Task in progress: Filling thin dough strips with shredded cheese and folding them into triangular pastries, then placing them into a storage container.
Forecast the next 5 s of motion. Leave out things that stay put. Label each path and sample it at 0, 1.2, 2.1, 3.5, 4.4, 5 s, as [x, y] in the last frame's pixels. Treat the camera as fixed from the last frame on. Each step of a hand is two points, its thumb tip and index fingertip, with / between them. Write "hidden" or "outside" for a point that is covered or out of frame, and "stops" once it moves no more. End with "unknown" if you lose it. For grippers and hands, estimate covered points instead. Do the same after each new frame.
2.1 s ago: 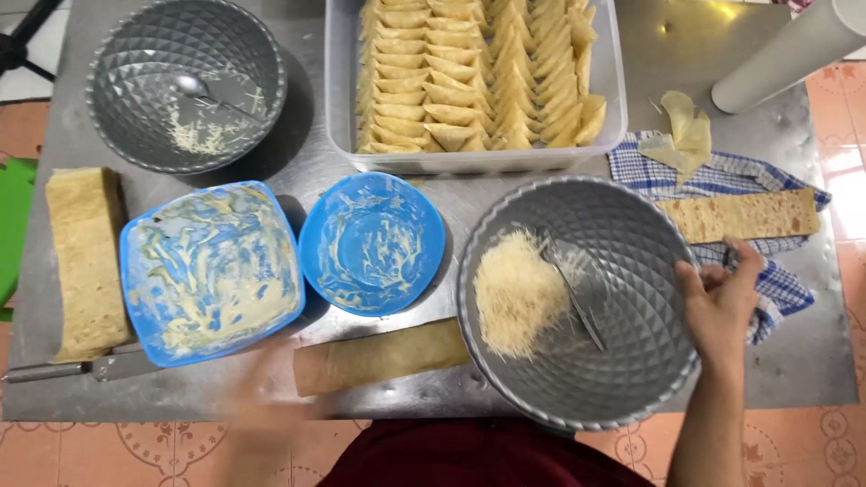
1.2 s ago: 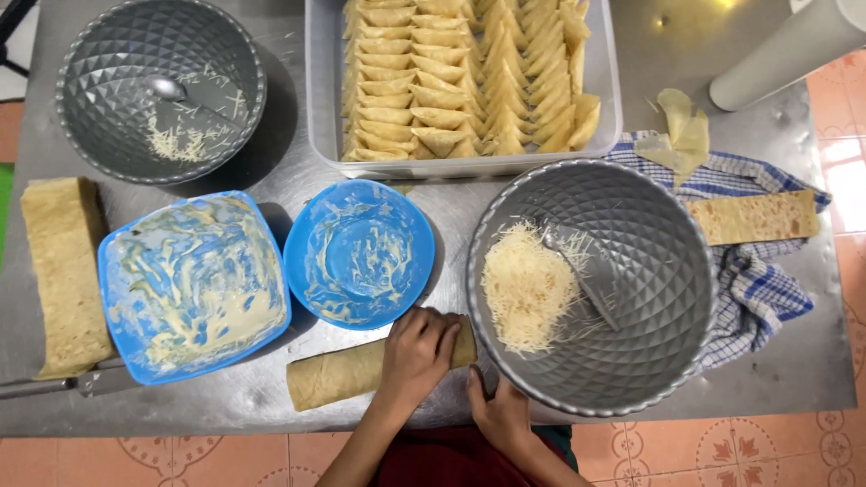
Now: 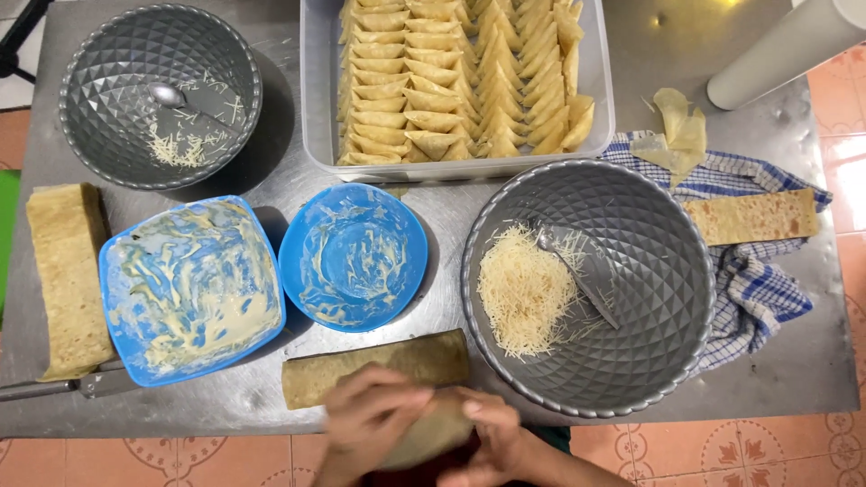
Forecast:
metal spoon: [579, 280] [579, 280] [579, 280] hidden [590, 279] [566, 321]
thin dough strip wrapper: [430, 430] [478, 363] [482, 394] [399, 378] [412, 373] [439, 369]
left hand: [409, 407]/[408, 404] [469, 348]/[464, 326] [459, 389]/[486, 360] [444, 396]/[441, 378] [449, 392]/[434, 371] [474, 388]/[458, 375]
right hand: [452, 455]/[462, 408] [497, 340]/[540, 279] [507, 389]/[526, 361] [561, 336]/[529, 297] [652, 317]/[612, 269] [578, 333]/[571, 305]

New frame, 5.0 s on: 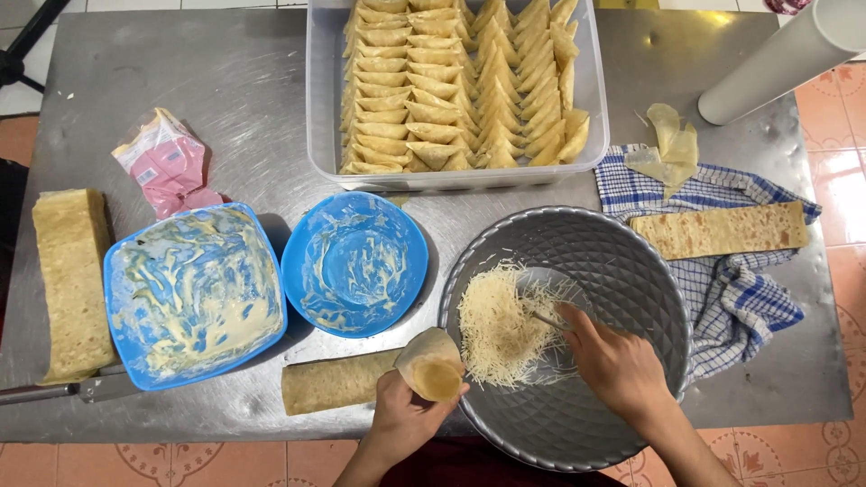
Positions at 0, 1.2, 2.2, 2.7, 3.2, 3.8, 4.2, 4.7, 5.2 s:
metal spoon: [558, 325] [586, 314] [648, 329] [632, 331] [583, 322] [580, 320] [584, 325] [579, 337] [614, 327]
thin dough strip wrapper: [432, 367] [429, 329] [504, 288] [534, 291] [496, 279] [494, 283] [494, 282] [491, 280] [503, 284]
left hand: [467, 391]/[451, 378] [463, 358]/[450, 335] [501, 321]/[498, 283] [549, 330]/[530, 279] [503, 316]/[483, 313] [497, 313]/[480, 318] [493, 313]/[478, 320] [487, 312]/[476, 318] [500, 318]/[490, 306]
right hand: [569, 337]/[563, 309] [605, 330]/[607, 304] [671, 344]/[672, 320] [648, 347]/[641, 357] [592, 328]/[592, 315] [597, 331]/[587, 308] [602, 332]/[597, 304] [595, 344]/[592, 320] [647, 340]/[650, 362]

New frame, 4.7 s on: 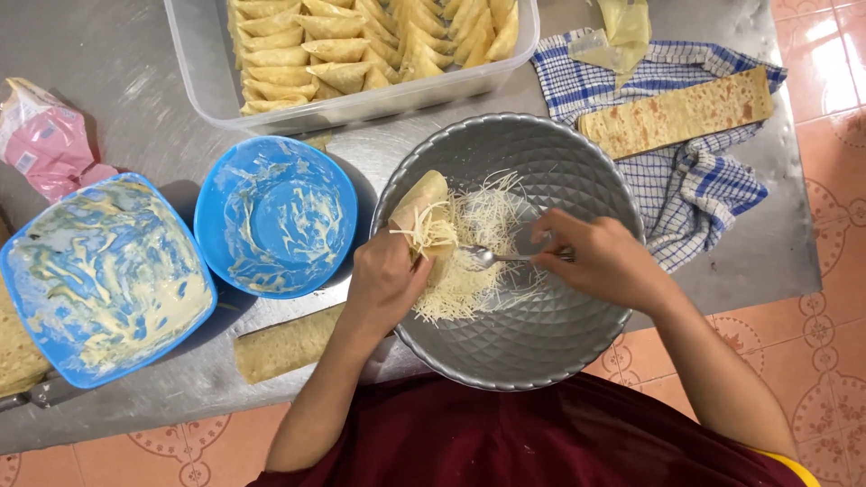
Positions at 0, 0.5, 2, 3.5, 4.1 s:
metal spoon: [525, 258] [537, 241] [534, 274] stops
thin dough strip wrapper: [425, 214] [435, 216] [516, 254] [494, 254] [481, 253]
left hand: [426, 249]/[414, 257] [439, 253]/[425, 242] [518, 281]/[514, 277] [501, 283]/[504, 277] [487, 284]/[475, 280]
right hand: [542, 263]/[536, 238] [569, 249]/[577, 272] [522, 275]/[515, 250] [534, 292]/[567, 214] [515, 289]/[571, 228]

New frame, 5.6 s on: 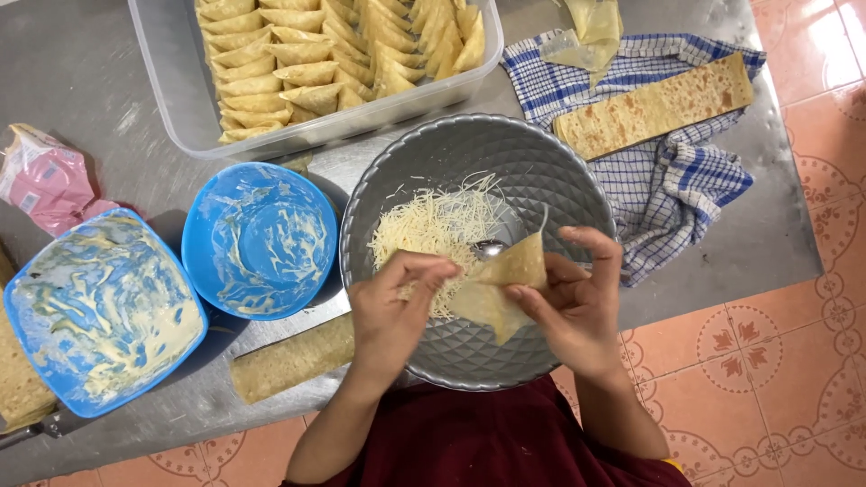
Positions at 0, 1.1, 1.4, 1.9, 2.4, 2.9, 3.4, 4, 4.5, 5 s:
thin dough strip wrapper: [501, 284] [458, 321] [365, 325] [144, 342] [177, 338] [195, 325] [172, 324] [221, 290] [209, 298] [242, 329]
round blue bowl with paste: [260, 241] [260, 241] [260, 241] [260, 241] [260, 241] [260, 241] [260, 241] [315, 259] [287, 273] [190, 320]
left hand: [448, 272]/[452, 266] [436, 329]/[449, 289] [362, 338]/[374, 316] [185, 335]/[154, 328] [194, 328]/[169, 323] [202, 352]/[195, 313] [175, 347]/[161, 312] [234, 305]/[207, 288] [227, 309]/[199, 294] [257, 358]/[242, 305]
right hand: [512, 294]/[565, 232] [469, 330]/[475, 267] [364, 328]/[328, 283] [303, 226]/[311, 226] [306, 234]/[290, 262] [236, 295]/[191, 337] [275, 282]/[270, 273] [323, 305]/[331, 295] [324, 286]/[325, 312] [216, 303]/[154, 319]

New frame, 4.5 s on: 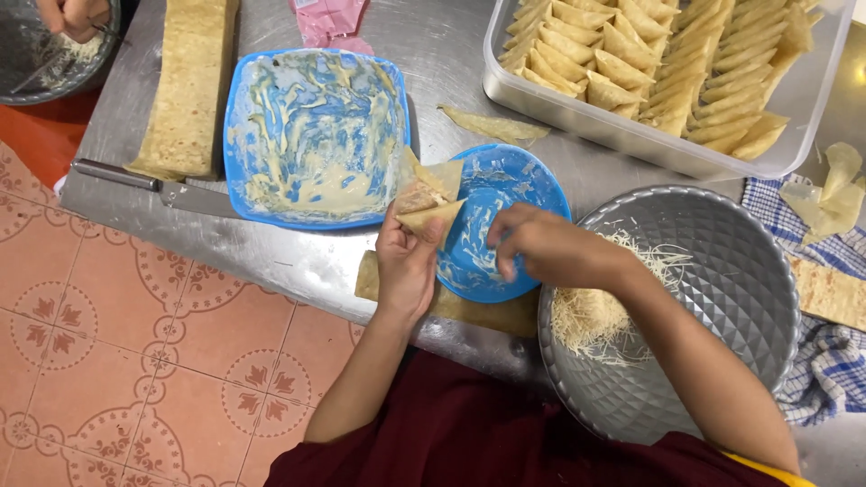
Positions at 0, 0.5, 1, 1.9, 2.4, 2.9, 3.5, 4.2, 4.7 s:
thin dough strip wrapper: [429, 198] [477, 250] [409, 215] [405, 210] [426, 223] [471, 270] [476, 281] [482, 278] [548, 304]
left hand: [440, 218]/[419, 187] [487, 285]/[478, 228] [424, 237]/[402, 201] [417, 228]/[389, 201] [442, 244]/[427, 216] [483, 308]/[475, 246] [477, 322]/[482, 284] [474, 318]/[456, 244] [542, 349]/[541, 291]
right hand: [526, 256]/[514, 278] [508, 221]/[479, 203] [505, 237]/[476, 232] [489, 268]/[452, 274] [538, 231]/[484, 239] [504, 244]/[481, 230] [552, 253]/[531, 241] [567, 306]/[567, 253] [567, 308]/[621, 248]

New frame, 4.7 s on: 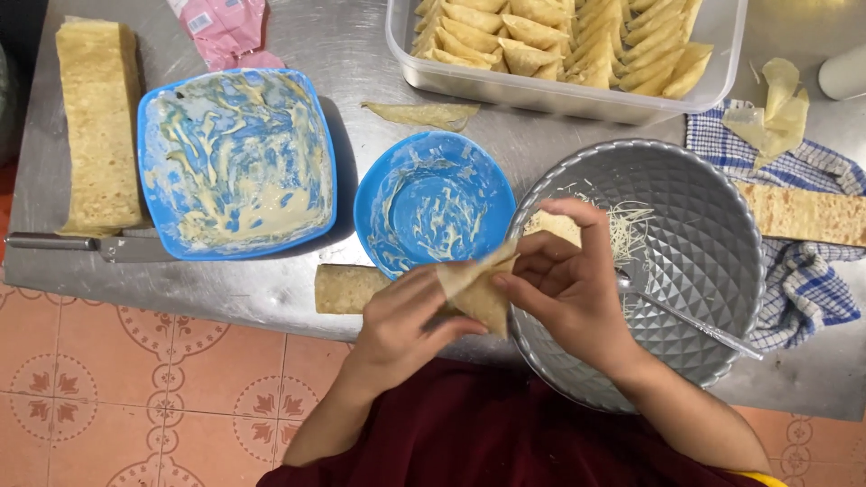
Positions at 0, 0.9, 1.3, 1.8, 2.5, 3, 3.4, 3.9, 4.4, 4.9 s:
thin dough strip wrapper: [480, 287] [513, 273] [516, 276] [501, 285] [499, 275] [484, 268] [427, 262] [382, 251] [342, 247] [339, 238]
left hand: [486, 332]/[471, 275] [508, 299]/[507, 254] [515, 298]/[504, 256] [506, 297]/[512, 302] [513, 293]/[522, 301] [505, 285]/[495, 241] [455, 273]/[429, 229] [415, 273]/[378, 210] [359, 255]/[333, 214] [356, 246]/[329, 212]
right hand: [500, 286]/[538, 217] [537, 296]/[582, 227] [531, 297]/[582, 238] [554, 294]/[551, 223] [530, 296]/[535, 222] [525, 287]/[533, 230] [478, 291]/[465, 217] [419, 260]/[435, 214] [401, 267]/[418, 246] [435, 320]/[462, 270]

